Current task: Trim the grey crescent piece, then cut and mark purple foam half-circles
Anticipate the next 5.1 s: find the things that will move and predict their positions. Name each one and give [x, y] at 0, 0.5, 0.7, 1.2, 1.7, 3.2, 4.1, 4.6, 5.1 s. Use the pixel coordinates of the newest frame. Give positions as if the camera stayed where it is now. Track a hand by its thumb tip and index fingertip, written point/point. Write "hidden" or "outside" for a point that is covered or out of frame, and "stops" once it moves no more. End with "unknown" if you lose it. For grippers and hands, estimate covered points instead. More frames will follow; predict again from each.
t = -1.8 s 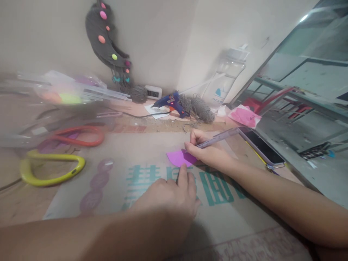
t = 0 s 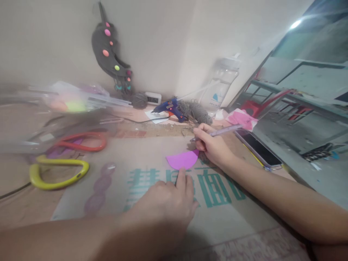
lavender pen: [217, 133] [220, 137] [210, 143] [216, 147] [218, 144] [214, 143] [215, 144] [218, 142] [217, 147]
purple foam half-circle: [183, 160] [178, 161] [177, 162] stops
left hand: [194, 201]/[188, 178] [190, 201]/[187, 177] [191, 200]/[188, 177] [192, 196]/[187, 177] [189, 196]/[187, 175] [183, 201]/[186, 176] [182, 200]/[187, 179] [183, 200]/[187, 178] [186, 201]/[187, 177]
right hand: [194, 129]/[201, 137] [190, 133]/[193, 139] [188, 139]/[191, 142] [186, 145]/[189, 145] [187, 148]/[196, 150] [186, 152]/[197, 154] [187, 147]/[196, 150] [191, 149]/[200, 152] [187, 155]/[198, 156]

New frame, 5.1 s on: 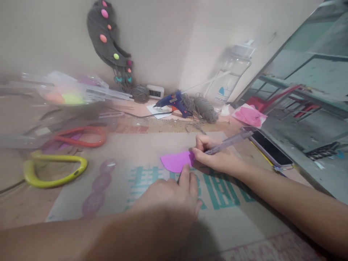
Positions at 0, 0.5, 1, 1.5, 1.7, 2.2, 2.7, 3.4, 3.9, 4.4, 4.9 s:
lavender pen: [226, 144] [221, 142] [213, 144] [186, 128] [179, 133] stops
scissors with red and yellow handles: [47, 151] [47, 151] [47, 151] [47, 151] [47, 151] [47, 151] [47, 151] [44, 167] [31, 164] stops
pink utility knife: [111, 115] [111, 115] [111, 115] [111, 115] [111, 115] [111, 115] [111, 115] [132, 138] [108, 141] stops
flat grey crescent piece: [75, 115] [75, 115] hidden hidden hidden hidden hidden [100, 121] [102, 124] stops
left hand: [191, 201]/[192, 176] [196, 202]/[194, 177] [134, 137]/[132, 134] [104, 121]/[103, 114] [102, 119]/[101, 112] [59, 111]/[59, 108] unknown
right hand: [192, 152]/[205, 154] [195, 132]/[196, 132] [195, 133]/[192, 131] [194, 132]/[191, 129] [193, 134]/[189, 130] [194, 133]/[190, 131] stops

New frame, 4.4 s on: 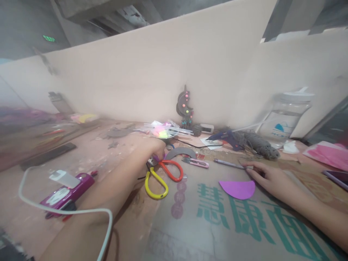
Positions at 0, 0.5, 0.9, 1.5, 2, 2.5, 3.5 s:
lavender pen: [230, 164] [230, 164] [230, 164] [276, 179] [272, 180] [273, 183] [272, 183]
purple foam half-circle: [238, 189] [238, 189] [238, 189] [238, 189] [227, 179] [229, 178] [227, 175]
purple foam half-circle: [158, 157] [159, 155] [174, 143] [207, 205] [209, 198] [209, 198] [217, 197]
left hand: [160, 161]/[161, 160] [163, 156]/[161, 154] [179, 134]/[176, 137] [236, 202]/[236, 179] [214, 177]/[213, 171] [220, 183]/[221, 167] [214, 202]/[205, 186]
right hand: [248, 168]/[243, 167] [247, 168]/[243, 167] [248, 169]/[242, 166] [256, 169]/[256, 167] [255, 165]/[249, 164] [253, 166]/[249, 166] [250, 169]/[246, 165]

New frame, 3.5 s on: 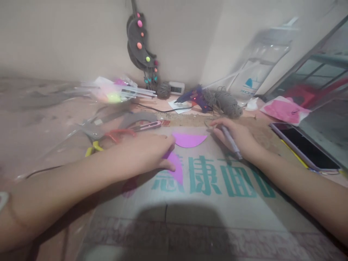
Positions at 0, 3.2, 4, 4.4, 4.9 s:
lavender pen: [231, 141] [220, 162] [221, 161] [220, 160] [216, 163]
purple foam half-circle: [190, 140] [188, 131] [190, 131] [189, 133] [184, 133]
purple foam half-circle: [175, 166] [193, 165] stops
pink utility knife: [148, 126] [148, 126] [134, 143] stops
left hand: [174, 169]/[168, 155] [140, 130]/[137, 130] unknown
right hand: [214, 130]/[211, 127] [203, 148]/[200, 146] [206, 144]/[205, 145] [203, 145]/[201, 142] [198, 155]/[193, 145]

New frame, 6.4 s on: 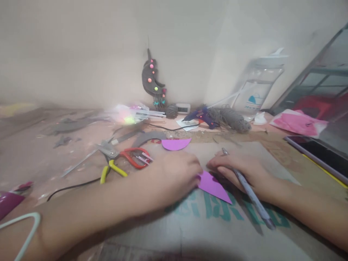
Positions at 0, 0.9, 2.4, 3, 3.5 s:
lavender pen: [248, 189] [258, 185] [266, 176] [300, 162] [279, 161]
purple foam half-circle: [212, 186] [204, 177] [206, 177] [194, 163] [199, 164]
left hand: [199, 180]/[198, 180] [196, 169]/[199, 168] [201, 178]/[205, 166] [191, 163]/[195, 158] [193, 164]/[198, 152]
right hand: [219, 170]/[211, 169] [224, 160]/[221, 163] [224, 154]/[232, 173] [274, 173]/[286, 190] [235, 147]/[241, 154]

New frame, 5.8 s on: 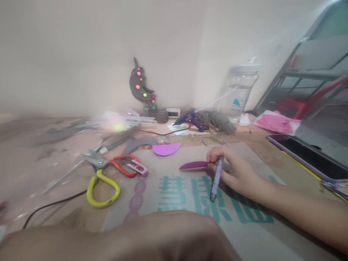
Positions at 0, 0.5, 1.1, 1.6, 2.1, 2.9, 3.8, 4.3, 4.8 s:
lavender pen: [217, 177] [219, 177] [218, 177] [219, 178] [218, 181] [239, 175] [214, 175] [216, 176] [218, 171]
purple foam half-circle: [196, 165] [197, 166] [200, 164] [198, 167] [196, 167] [201, 168] [196, 169] [195, 169] [198, 175]
right hand: [214, 166]/[215, 165] [213, 163]/[214, 165] [215, 163]/[214, 165] [216, 166]/[217, 169] [207, 169]/[209, 168] [213, 153]/[217, 161] [205, 169]/[208, 161] [204, 176]/[205, 165] [209, 165]/[211, 162]

